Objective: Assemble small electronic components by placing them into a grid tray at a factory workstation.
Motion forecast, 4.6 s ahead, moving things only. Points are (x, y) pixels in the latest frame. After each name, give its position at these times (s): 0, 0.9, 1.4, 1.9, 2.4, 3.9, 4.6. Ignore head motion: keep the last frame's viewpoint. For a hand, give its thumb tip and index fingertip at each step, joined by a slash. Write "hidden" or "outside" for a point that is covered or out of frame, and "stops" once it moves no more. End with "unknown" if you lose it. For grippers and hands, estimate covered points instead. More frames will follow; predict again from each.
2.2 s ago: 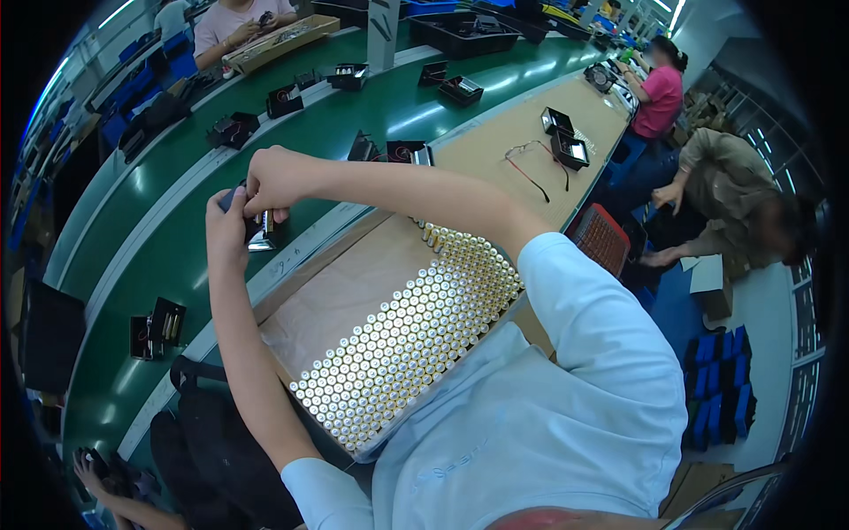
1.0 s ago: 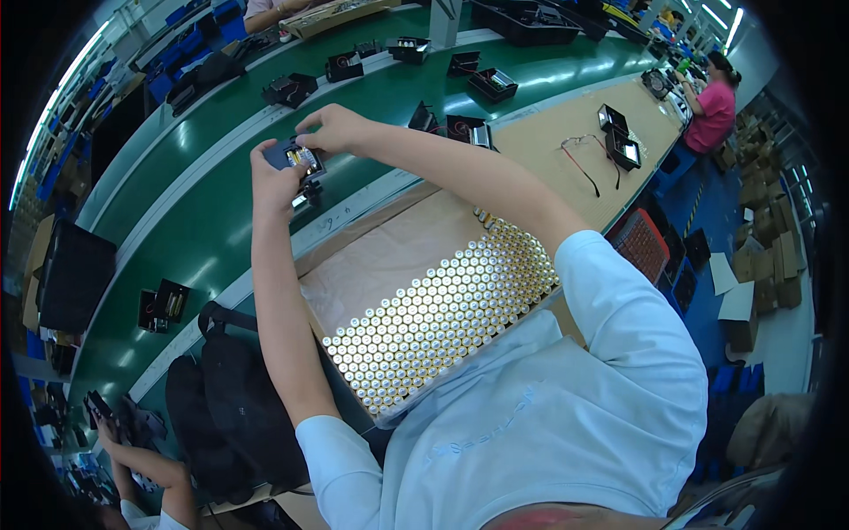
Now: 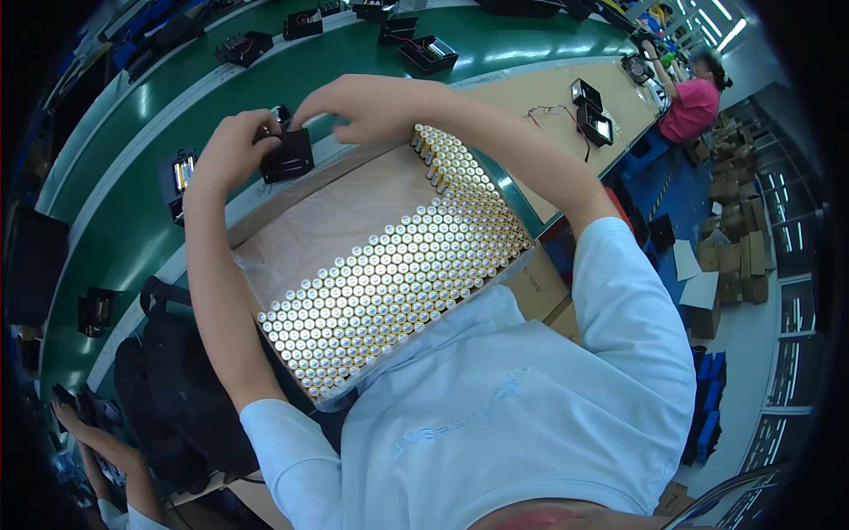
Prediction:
black plastic lamp housing: (284, 150) (247, 150) (254, 127) (235, 143) (217, 151) (87, 307) (87, 307)
black plastic lamp housing: (419, 48) (419, 48) (419, 48) (419, 48) (419, 48) (419, 48) (254, 135)
gold AA batteries: hidden (446, 177) (283, 106) (227, 127) (215, 130) (81, 301) (81, 301)
left hand: (265, 143)/(268, 128) (231, 134)/(231, 134) (245, 119)/(242, 105) (227, 108)/(213, 111) (222, 120)/(205, 112) (228, 160)/(254, 123) (232, 121)/(222, 133)
right hand: (347, 122)/(303, 127) (450, 169)/(442, 175) (276, 105)/(283, 105) (241, 117)/(251, 116) (214, 99)/(212, 91) (395, 116)/(379, 122) (475, 171)/(444, 187)

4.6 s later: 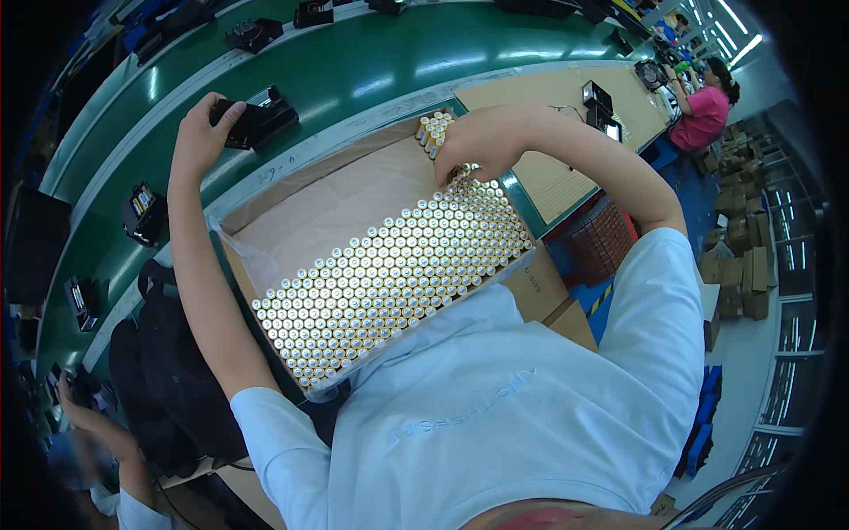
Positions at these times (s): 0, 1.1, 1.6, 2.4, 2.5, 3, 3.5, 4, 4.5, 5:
black plastic lamp housing: (255, 121) (249, 116) (227, 123) (238, 121) (241, 119) (239, 120) (236, 120) (248, 118) (246, 111) (250, 101)
gold AA batteries: (462, 176) (259, 97) (239, 117) (248, 111) (249, 110) (255, 107) (256, 99) (263, 104) (258, 100) (256, 94)
gold AA battery: hidden hidden hidden hidden hidden (394, 174) (383, 190) (338, 164) (267, 96) (261, 91)
left hand: (238, 106)/(227, 118) (234, 92)/(241, 88) (234, 95)/(223, 93) (239, 104)/(230, 93) (244, 105)/(234, 92) (250, 95)/(239, 90) (252, 97)/(228, 88) (252, 103)/(238, 87) (252, 108)/(234, 82) (273, 108)/(231, 72)
right hand: (480, 168)/(448, 182) (259, 78)/(253, 69) (386, 93)/(396, 82) (434, 127)/(434, 120) (439, 120)/(438, 114) (278, 104)/(268, 97) (390, 207)/(380, 194) (330, 144)/(326, 149) (273, 91)/(278, 104) (268, 94)/(285, 96)

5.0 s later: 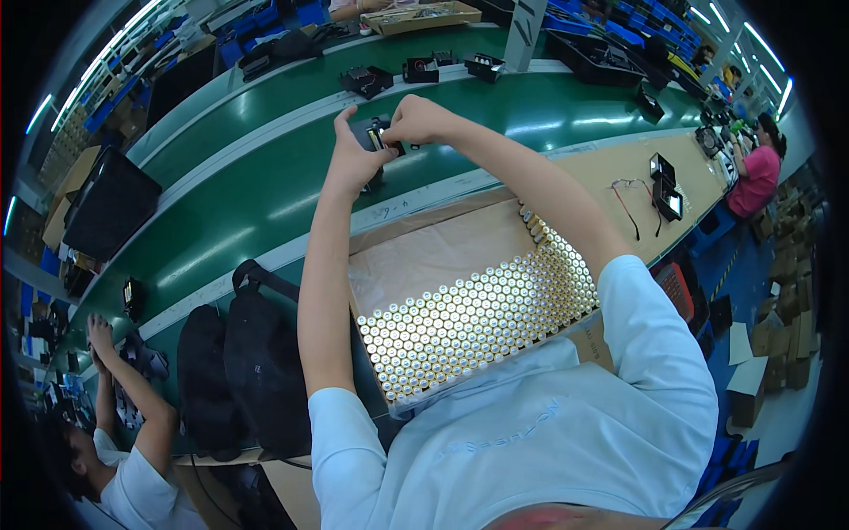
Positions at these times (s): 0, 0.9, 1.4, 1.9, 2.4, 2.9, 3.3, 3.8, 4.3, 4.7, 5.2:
black plastic lamp housing: (375, 143) (372, 146) (361, 145) (329, 172) (336, 142) stops
gold AA batteries: (375, 138) (372, 136) (361, 134) (334, 160) (343, 153) (343, 153) (343, 153) (343, 153) (343, 153) hidden hidden
left hand: (392, 154)/(353, 112) (387, 147)/(350, 117) (370, 146)/(337, 116) (328, 156)/(304, 135) (183, 218)/(173, 211) (312, 257)/(302, 247) (298, 371)/(272, 358) (370, 522)/(312, 529) outside outside outside/(485, 524)
right hand: (387, 140)/(401, 145) (358, 113)/(362, 106) (359, 132)/(357, 133) (403, 148)/(394, 154) (601, 363)/(576, 364) (605, 363)/(585, 371) (588, 348)/(565, 346) (580, 348)/(566, 337) (574, 358)/(548, 354) (662, 116)/(638, 109) (666, 126)/(642, 112)

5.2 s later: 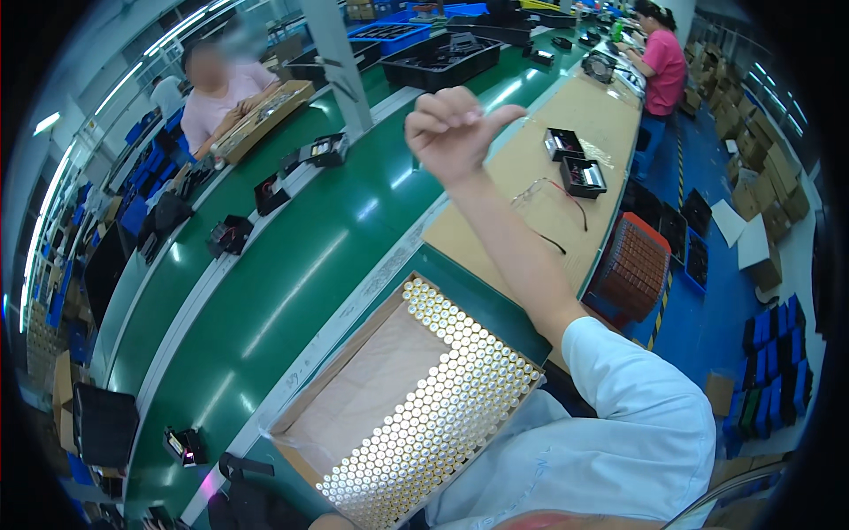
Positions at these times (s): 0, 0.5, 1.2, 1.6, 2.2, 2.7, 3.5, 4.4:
black plastic lamp housing: (457, 125) (457, 125) (457, 125) (388, 160) (262, 331) (272, 369) (282, 346) (259, 349)
right hand: (537, 109)/(495, 120) (477, 85)/(489, 123) (385, 181)/(368, 149) (377, 182)/(372, 165) (331, 257)/(315, 250) (328, 300)/(316, 299) (445, 335)/(423, 346) (436, 304)/(411, 316)

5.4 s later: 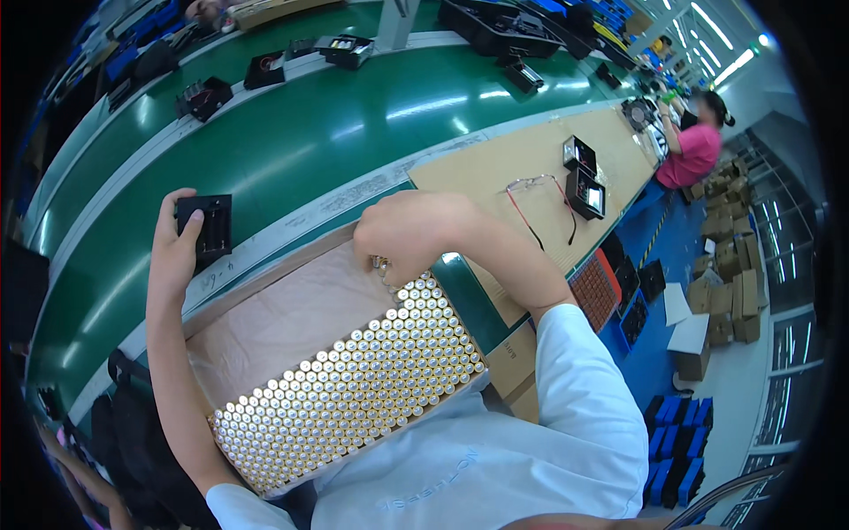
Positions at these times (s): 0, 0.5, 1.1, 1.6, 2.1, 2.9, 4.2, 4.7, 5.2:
black plastic lamp housing: (206, 227) (216, 219) (210, 228) (185, 236) (172, 257) (140, 278) (145, 299) (158, 282) (119, 296)
gold AA batteries: (381, 265) (373, 266) (373, 272) (370, 245) (227, 189) (190, 213) (189, 212) (206, 212) (146, 217)
left hand: (193, 218)/(192, 194) (191, 221)/(192, 197) (186, 229)/(185, 206) (199, 213)/(194, 191) (196, 200)/(197, 186) (187, 194)/(175, 181) (217, 209)/(182, 168) (211, 205)/(188, 176) (144, 214)/(128, 193)
right hand: (396, 267)/(389, 266) (401, 267)/(392, 266) (388, 258)/(378, 267) (379, 250)/(373, 252) (235, 192)/(222, 168) (343, 252)/(361, 232) (374, 289)/(370, 287) (212, 184)/(207, 170) (279, 118)/(269, 101)

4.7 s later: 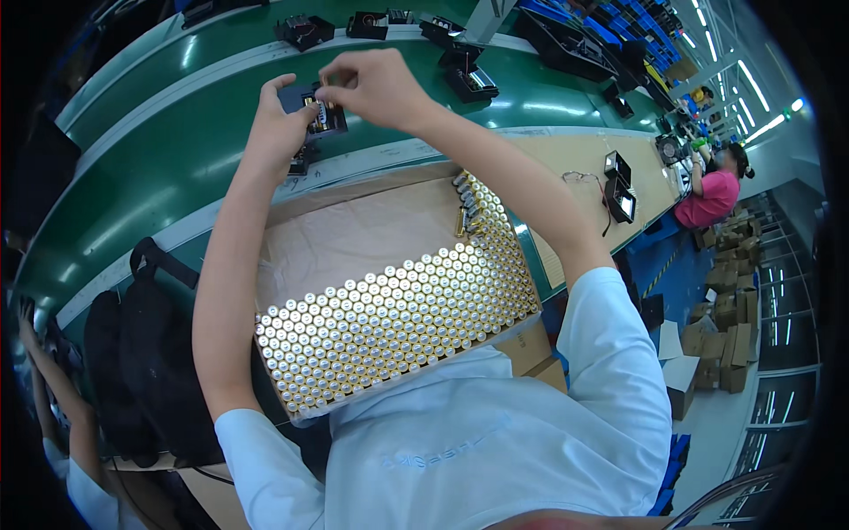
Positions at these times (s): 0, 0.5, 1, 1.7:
black plastic lamp housing: (313, 119) (241, 126) (190, 176) (190, 176)
black plastic lamp housing: (467, 74) (467, 74) (414, 76) (328, 128)
gold AA batteries: (316, 113) (241, 103) (208, 126) (168, 161)
left hand: (313, 112)/(292, 83) (233, 104)/(219, 82) (224, 96)/(218, 72) (295, 124)/(292, 108)
right hand: (331, 90)/(328, 78) (389, 63)/(382, 47) (407, 67)/(401, 63) (412, 186)/(401, 182)

